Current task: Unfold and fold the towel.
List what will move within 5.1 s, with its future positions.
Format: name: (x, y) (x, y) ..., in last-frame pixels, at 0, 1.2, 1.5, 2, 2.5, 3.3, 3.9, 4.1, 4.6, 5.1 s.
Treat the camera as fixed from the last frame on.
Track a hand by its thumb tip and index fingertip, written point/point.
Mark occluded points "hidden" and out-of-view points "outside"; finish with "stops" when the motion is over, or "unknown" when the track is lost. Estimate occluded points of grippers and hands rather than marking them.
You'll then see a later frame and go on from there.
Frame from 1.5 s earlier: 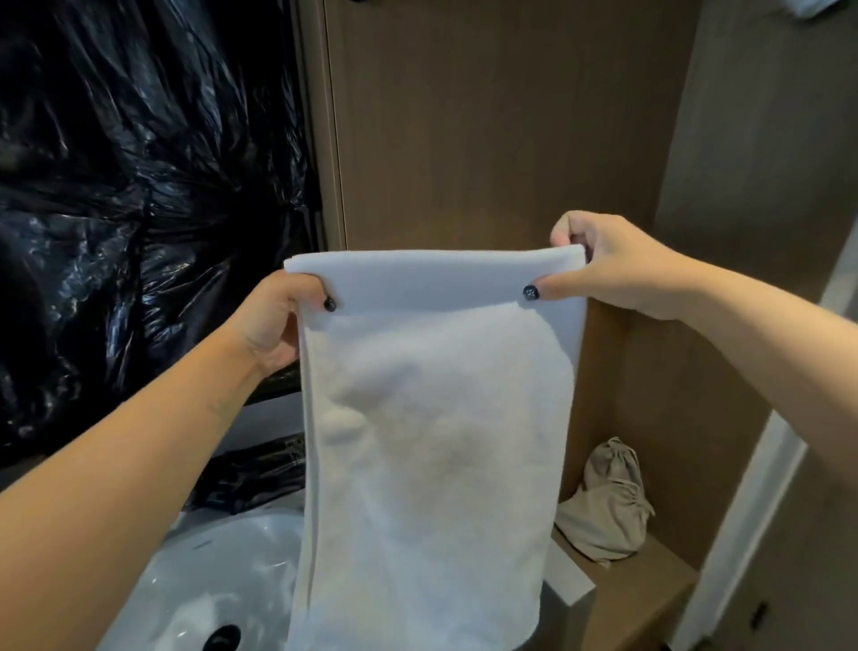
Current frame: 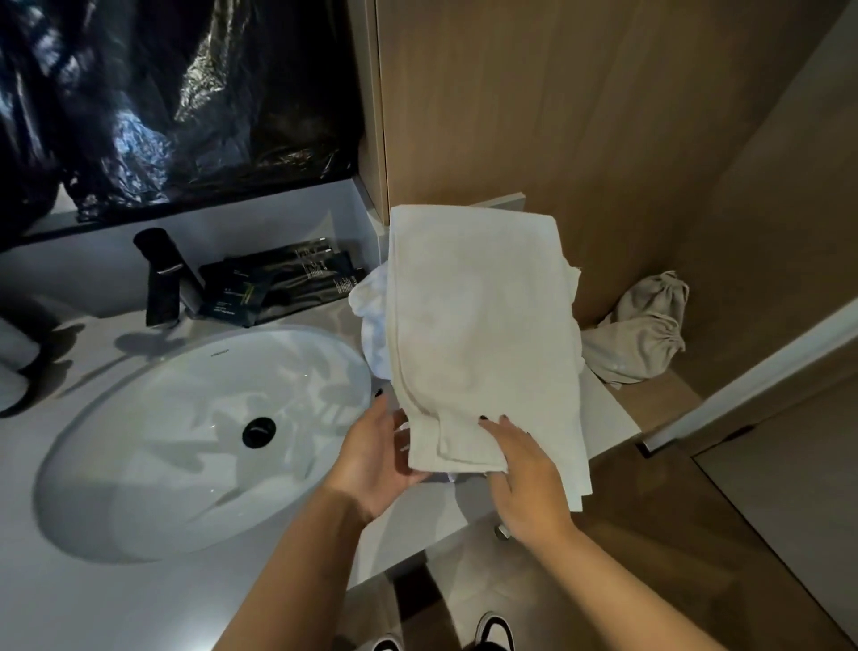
white towel: (485, 346) (486, 368) (488, 371) (468, 373) (464, 390) (428, 392) (412, 412) (403, 430) (373, 491) (377, 483)
left hand: (393, 394)/(427, 404) (429, 415)/(421, 411) (397, 440)/(404, 448) (389, 500)/(383, 481) (374, 511)/(393, 512) (320, 490)/(286, 431) (356, 543)/(376, 514) (315, 546)/(316, 524) (256, 511)/(256, 497) (222, 466)/(224, 468)
right hand: (477, 447)/(474, 425) (564, 352)/(541, 354) (582, 350)/(555, 364) (453, 513)/(435, 455) (469, 547)/(428, 460) (471, 548)/(422, 490) (419, 550)/(408, 513) (483, 501)/(469, 481) (465, 566)/(465, 531) (537, 475)/(543, 434)

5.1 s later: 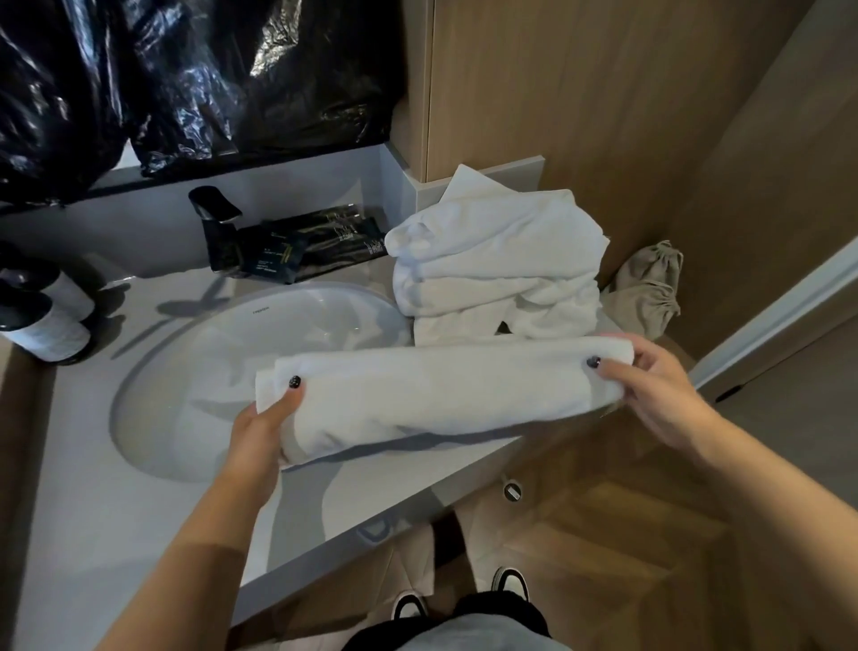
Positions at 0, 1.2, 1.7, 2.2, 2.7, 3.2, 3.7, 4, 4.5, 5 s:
white towel: (442, 392) (431, 347) (435, 379) (432, 405) (438, 404) (437, 405) (448, 401) (464, 402) (480, 387) (770, 288)
left hand: (299, 386)/(299, 389) (317, 299)/(297, 313) (297, 384)/(312, 387) (298, 380)/(297, 404) (394, 383)/(380, 356) (410, 397)/(384, 358) (403, 392)/(380, 343) (478, 390)/(469, 341) (481, 350)/(459, 335) (793, 214)/(741, 201)
right hand: (585, 375)/(587, 344) (561, 250)/(579, 279) (575, 338)/(573, 357) (570, 365)/(575, 382) (513, 388)/(500, 344) (470, 399)/(501, 360) (517, 402)/(574, 379) (527, 426)/(558, 423) (523, 384)/(545, 362) (837, 262)/(801, 233)

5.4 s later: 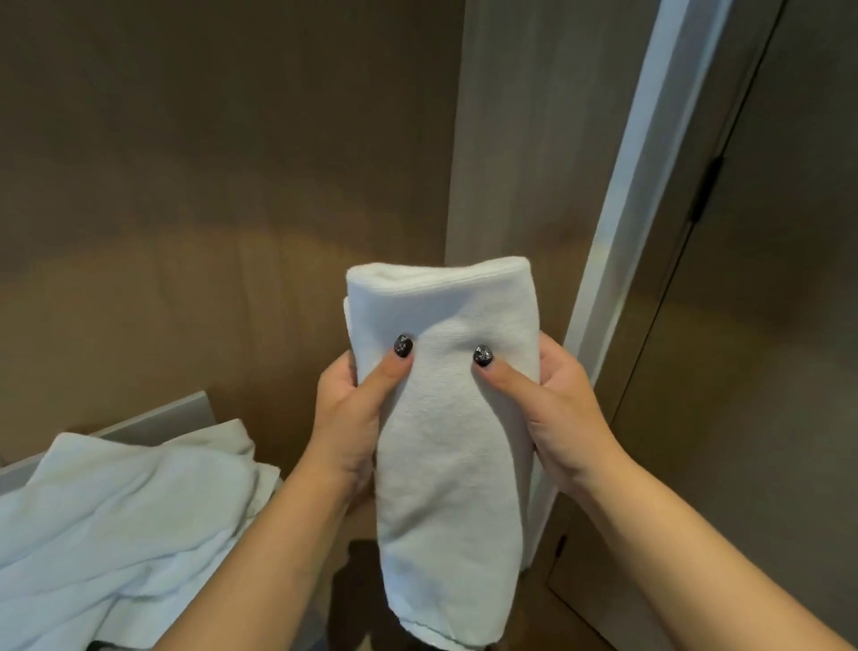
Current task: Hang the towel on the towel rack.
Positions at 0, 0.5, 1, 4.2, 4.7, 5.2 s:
white towel: (446, 450) (504, 211) outside outside outside outside
left hand: (430, 353)/(417, 343) (508, 71)/(510, 77) outside outside unknown
right hand: (469, 356)/(473, 331) (541, 169)/(552, 147) outside unknown

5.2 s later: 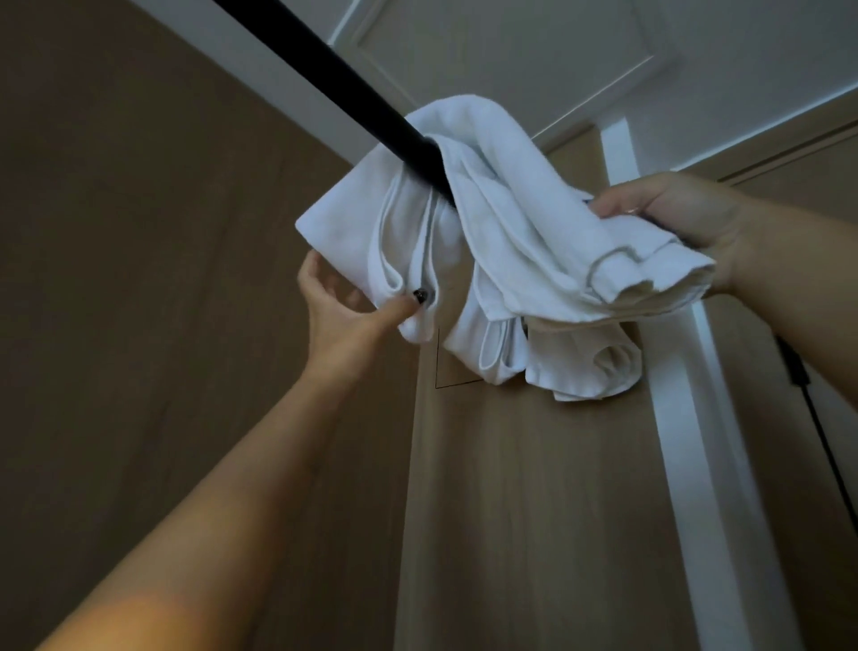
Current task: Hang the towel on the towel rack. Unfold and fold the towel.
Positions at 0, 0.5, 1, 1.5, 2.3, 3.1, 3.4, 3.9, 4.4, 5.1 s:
white towel: (483, 208) (468, 217) (453, 217) (478, 217) (481, 231) (497, 236) (512, 227) (567, 173) (633, 88) (633, 88)
left hand: (417, 298)/(328, 251) (432, 270)/(404, 243) (490, 323)/(411, 278) (484, 269)/(340, 273) (483, 236)/(406, 235) (489, 279)/(431, 278) (494, 258)/(421, 281) (507, 223)/(392, 246) outside/(366, 449) unknown
right hand: (592, 233)/(555, 236) (549, 200)/(518, 229) (504, 236)/(447, 272) (487, 251)/(459, 273) (539, 186)/(497, 210) (502, 254)/(465, 277) (534, 258)/(485, 289) (634, 283)/(599, 329) outside/(650, 549) unknown

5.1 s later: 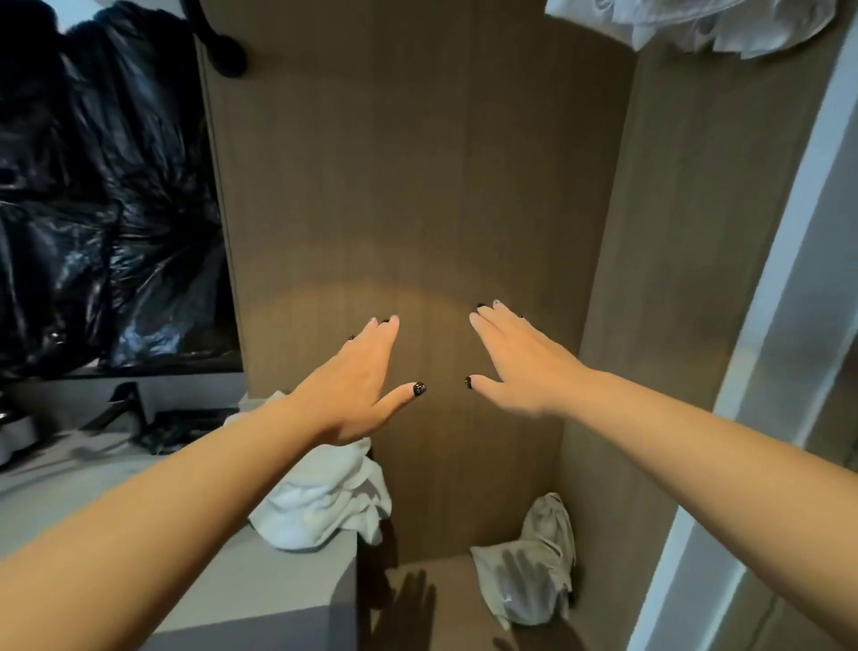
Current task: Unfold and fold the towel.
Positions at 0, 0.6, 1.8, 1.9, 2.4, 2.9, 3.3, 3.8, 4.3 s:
white towel: (322, 490) (322, 490) (287, 483) (287, 482) (266, 418) (268, 392) (309, 402) (271, 461) (310, 533)
left hand: (420, 379)/(393, 313) (250, 449)/(248, 384) (234, 440)/(230, 444) (235, 431)/(231, 434) (236, 323)/(226, 332) (212, 285)/(205, 293) (230, 319)/(226, 325) (208, 362)/(212, 375) (202, 446)/(224, 460)
right hand: (467, 372)/(473, 308) (306, 460)/(313, 403) (288, 453)/(288, 424) (285, 460)/(286, 427) (270, 346)/(285, 312) (241, 305)/(237, 303) (290, 294)/(283, 301) (244, 351)/(233, 354) (320, 397)/(312, 401)

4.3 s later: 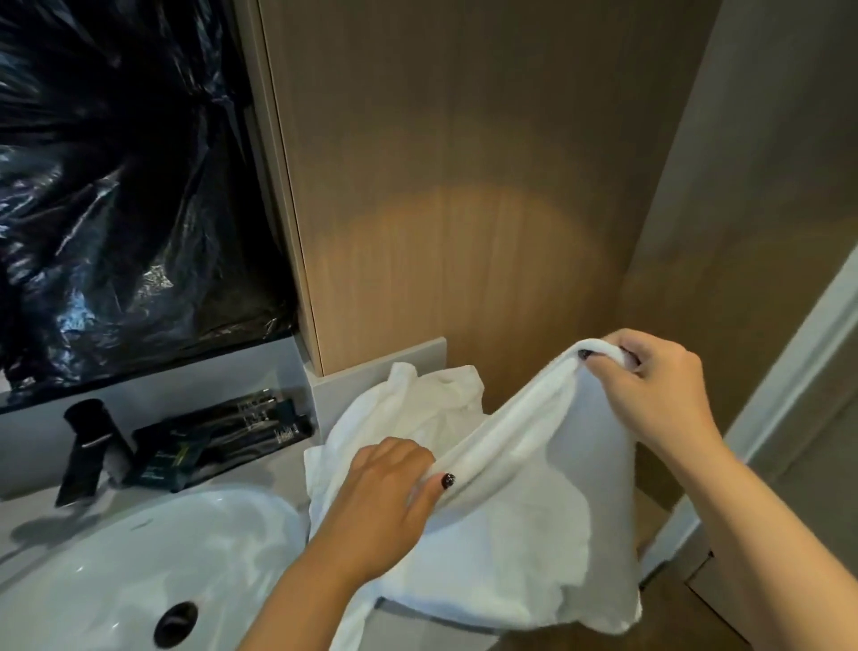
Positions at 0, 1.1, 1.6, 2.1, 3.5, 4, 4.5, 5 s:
white towel: (523, 517) outside (599, 623) outside outside outside (614, 630) outside
left hand: (450, 474)/(445, 478) (704, 578)/(669, 618) (483, 492)/(458, 552) (555, 479)/(546, 492) (644, 570)/(640, 486) (663, 552)/(678, 544) (506, 430)/(500, 417) (553, 476)/(538, 444)
right hand: (590, 353)/(581, 362) (700, 516)/(699, 530) (652, 392)/(643, 384) (540, 493)/(543, 381) (706, 453)/(675, 471) (712, 564)/(692, 541) (737, 523)/(728, 510) (732, 524)/(699, 490)

